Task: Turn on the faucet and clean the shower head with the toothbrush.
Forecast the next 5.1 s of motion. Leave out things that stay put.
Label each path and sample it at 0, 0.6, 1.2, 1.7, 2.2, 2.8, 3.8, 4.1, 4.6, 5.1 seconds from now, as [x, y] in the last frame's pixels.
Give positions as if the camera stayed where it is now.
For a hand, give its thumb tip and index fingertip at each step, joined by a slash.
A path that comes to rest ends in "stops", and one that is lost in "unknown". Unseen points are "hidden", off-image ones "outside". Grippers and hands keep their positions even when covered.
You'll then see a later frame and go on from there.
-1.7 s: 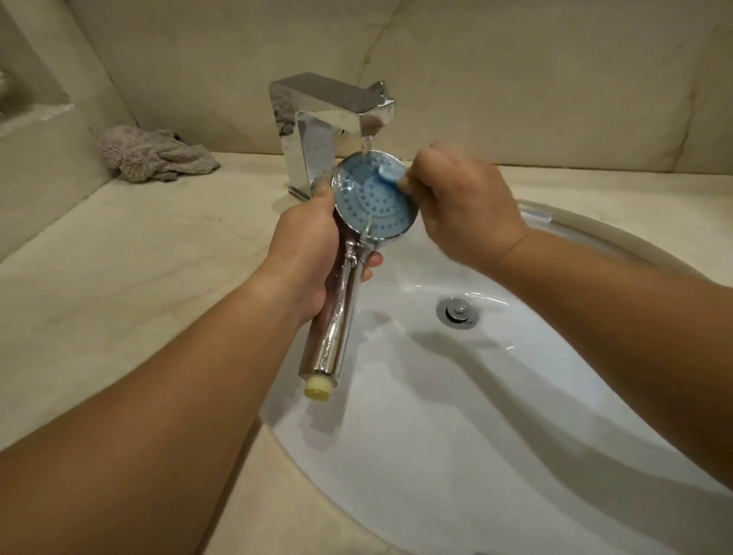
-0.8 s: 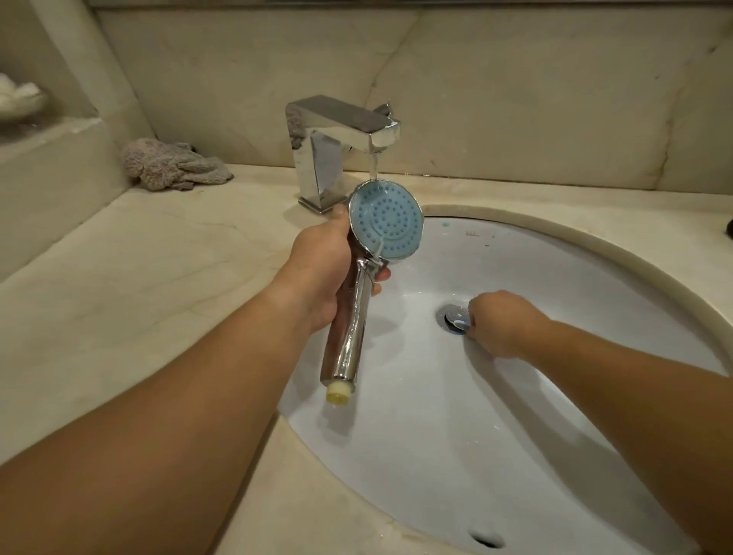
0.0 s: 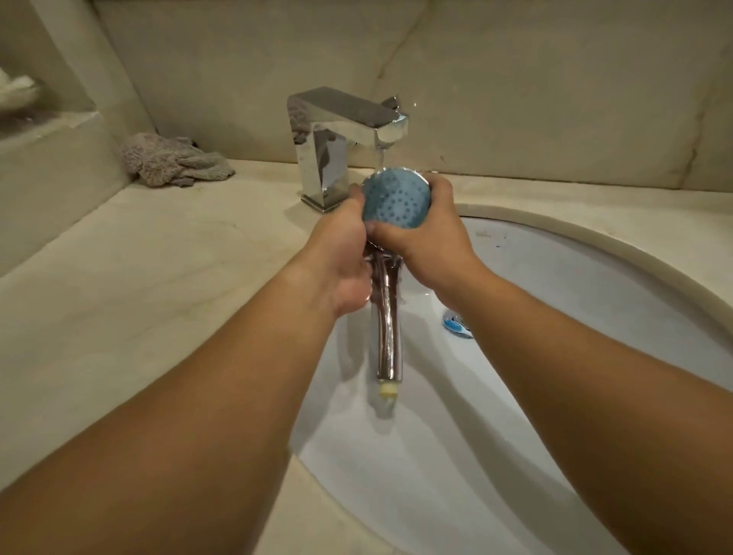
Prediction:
chrome shower head with blue face: [387, 266] [381, 275] [381, 276] [368, 272] [378, 272] [376, 267] [385, 261] [387, 263] [377, 263] [377, 260]
left hand: [355, 187]/[397, 211] [352, 195]/[400, 216] [361, 197]/[403, 216] [335, 191]/[373, 206] [355, 197]/[390, 203] [352, 196]/[386, 203] [360, 193]/[382, 190] [363, 198]/[384, 192] [342, 181]/[377, 191] [349, 190]/[378, 192]
right hand: [364, 225]/[412, 177] [408, 182]/[405, 193] [410, 167]/[413, 199] [401, 216]/[398, 178] [377, 170]/[393, 194] [362, 243]/[394, 190] [417, 182]/[389, 188] [422, 178]/[389, 189] [411, 201]/[388, 191] [386, 209]/[393, 191]

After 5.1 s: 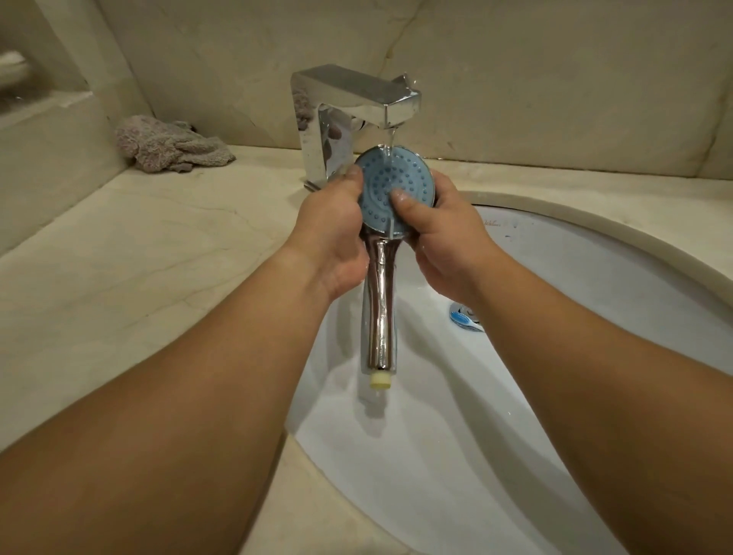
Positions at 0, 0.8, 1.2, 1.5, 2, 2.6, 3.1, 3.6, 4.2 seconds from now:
chrome shower head with blue face: [384, 248] [389, 248] [390, 250] [400, 267] [420, 249] [398, 244] [392, 220] [416, 233] [384, 265]
left hand: [356, 174]/[384, 178] [362, 177]/[385, 176] [361, 169]/[400, 179] [382, 197]/[402, 181] [412, 196]/[395, 190] [377, 180]/[376, 176] [345, 168]/[346, 158] [369, 159]/[384, 181] [376, 179]/[393, 186]
right hand: [393, 195]/[401, 177] [417, 153]/[405, 182] [390, 181]/[415, 180] [370, 173]/[375, 193] [430, 169]/[390, 191] [426, 154]/[404, 189] [358, 237]/[371, 253] [415, 327]/[426, 314] [396, 192]/[370, 216]

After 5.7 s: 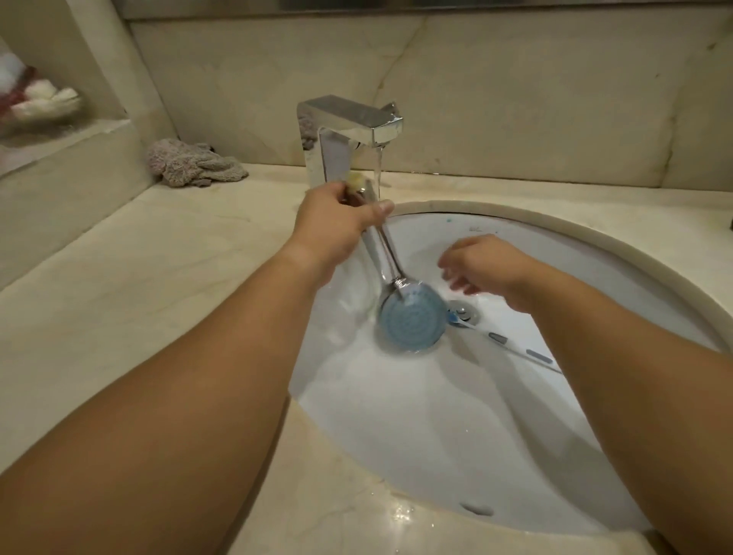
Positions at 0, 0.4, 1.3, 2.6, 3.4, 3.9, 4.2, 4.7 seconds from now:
chrome shower head with blue face: [397, 275] [382, 277] [386, 276] [378, 272] stops
left hand: [390, 202]/[372, 205] [394, 194]/[385, 185] [383, 191]/[385, 178] [377, 184]/[386, 170] stops
right hand: [449, 266]/[439, 269] [370, 238]/[378, 219] [375, 239]/[377, 224] [368, 237]/[375, 213] [372, 237]/[374, 215] stops

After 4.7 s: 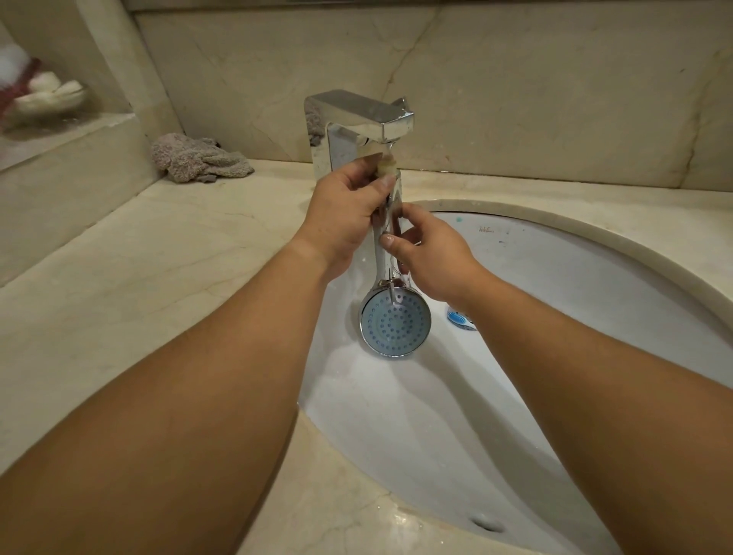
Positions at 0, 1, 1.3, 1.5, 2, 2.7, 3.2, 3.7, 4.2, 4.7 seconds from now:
chrome shower head with blue face: [388, 270] [408, 274] [421, 273] [420, 264] [404, 284] [406, 282] [394, 277] [398, 275] [413, 277] [413, 271]
left hand: [389, 182]/[398, 166] [370, 191]/[366, 179] [360, 260]/[372, 245] [368, 278]/[386, 251] [410, 250]/[406, 235] [373, 217]/[402, 231] [361, 212]/[389, 220] [369, 204]/[391, 213] [389, 204]/[398, 210] [379, 192]/[399, 213]
right hand: [382, 234]/[383, 216] [433, 329]/[414, 293] [467, 279]/[453, 245] [451, 228]/[464, 200] [413, 203]/[426, 204] [383, 194]/[410, 199] [373, 224]/[406, 192] [436, 189]/[415, 205] [434, 180]/[421, 201] [428, 179]/[395, 214]

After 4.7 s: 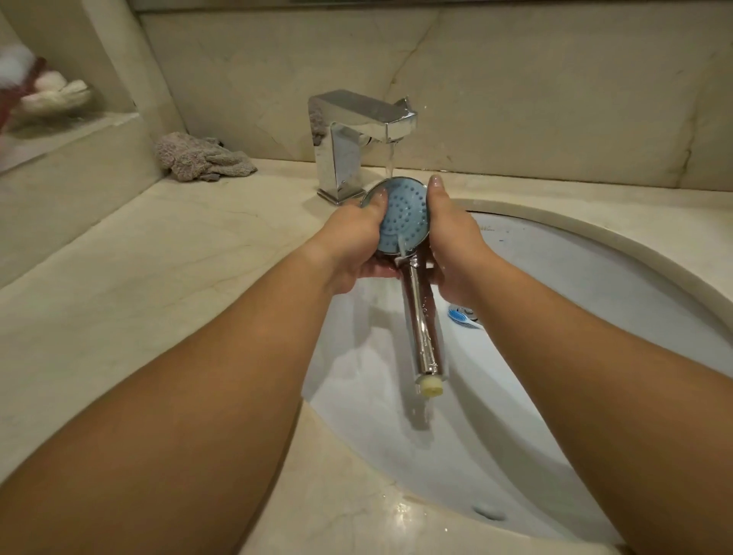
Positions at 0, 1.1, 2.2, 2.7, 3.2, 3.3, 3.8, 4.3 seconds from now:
chrome shower head with blue face: [415, 269] [392, 292] [382, 276] [379, 276] stops
blue and white toothbrush: [472, 323] [510, 340] [432, 228] [438, 229] [434, 236] [438, 205] [435, 199] [442, 209]
left hand: [381, 191]/[401, 211] [385, 235]/[392, 238] [367, 207]/[396, 213] [374, 197]/[406, 212] [370, 195]/[399, 206] [370, 189]/[397, 209] stops
right hand: [430, 177]/[397, 212] [485, 330]/[494, 324] [403, 223]/[413, 229] [404, 221]/[416, 227] [400, 231]/[409, 235] [415, 208]/[423, 214] [405, 191]/[413, 195] [406, 191]/[419, 203]

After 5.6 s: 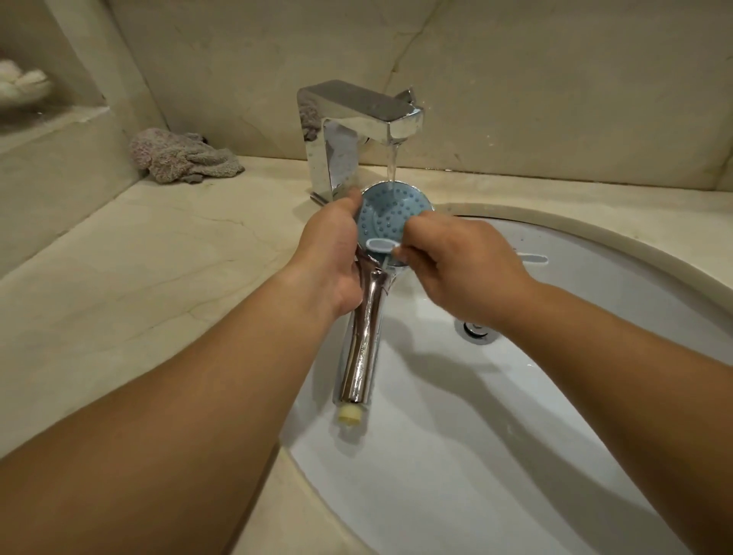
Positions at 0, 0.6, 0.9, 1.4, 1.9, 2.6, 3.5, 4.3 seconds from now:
blue and white toothbrush: [456, 252] [467, 240] [470, 244] [475, 254] [470, 257] [448, 234] [444, 226] [453, 248]
left hand: [358, 190]/[394, 205] [349, 191]/[387, 204] [342, 192]/[381, 202] [340, 191]/[380, 202] [344, 188]/[381, 199] [362, 193]/[407, 212] [372, 199]/[411, 216] [372, 197]/[417, 212]
right hand: [403, 242]/[416, 247] [418, 216]/[433, 230] [424, 219]/[437, 233] [433, 231]/[442, 245] [433, 230]/[442, 243] [418, 209]/[431, 227] [413, 204]/[424, 217] [407, 235]/[415, 238]

